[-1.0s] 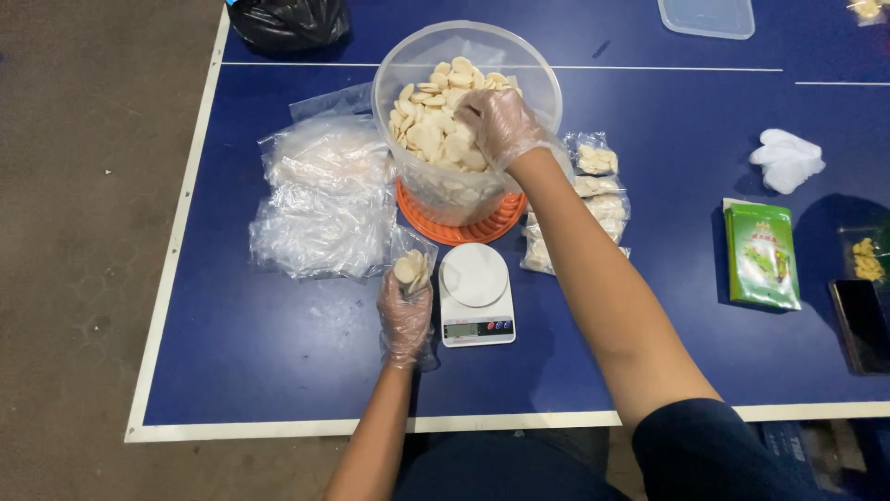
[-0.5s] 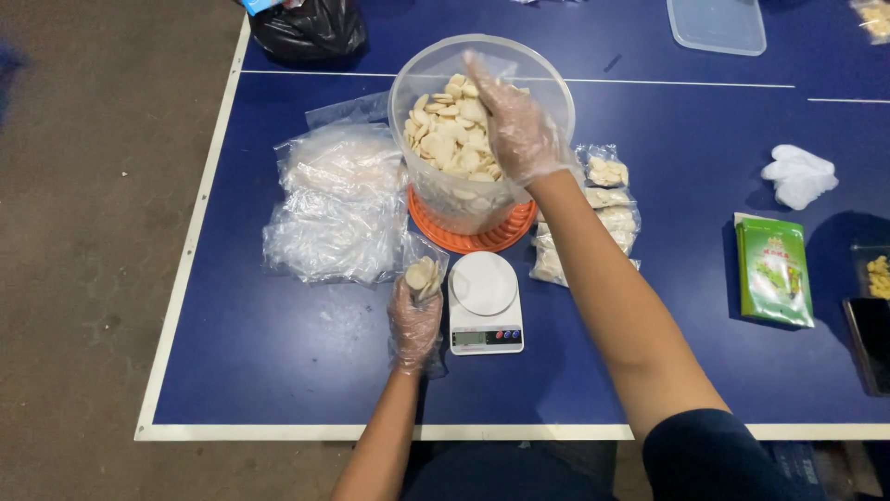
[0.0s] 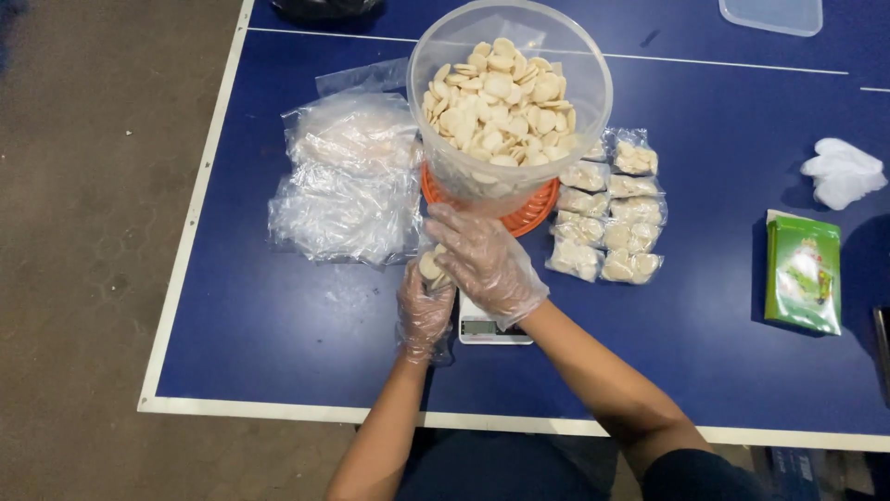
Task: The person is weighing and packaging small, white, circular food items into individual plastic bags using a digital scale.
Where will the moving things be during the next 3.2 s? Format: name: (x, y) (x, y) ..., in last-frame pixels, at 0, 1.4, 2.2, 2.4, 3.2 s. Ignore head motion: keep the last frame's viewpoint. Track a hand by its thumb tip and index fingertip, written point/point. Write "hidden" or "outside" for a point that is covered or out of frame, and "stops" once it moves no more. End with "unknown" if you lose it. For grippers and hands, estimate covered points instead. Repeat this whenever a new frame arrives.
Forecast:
small clear plastic bag of white round slices: (432, 266) (439, 263) (445, 265) (445, 264) (469, 362)
left hand: (451, 266)/(431, 257) (447, 274)/(434, 256) (456, 270)/(438, 256) (456, 273)/(438, 258) (465, 380)/(475, 352)
right hand: (436, 253)/(426, 220) (464, 53)/(453, 42) (508, 174)/(509, 158) (523, 143)/(528, 151) (501, 386)/(502, 374)

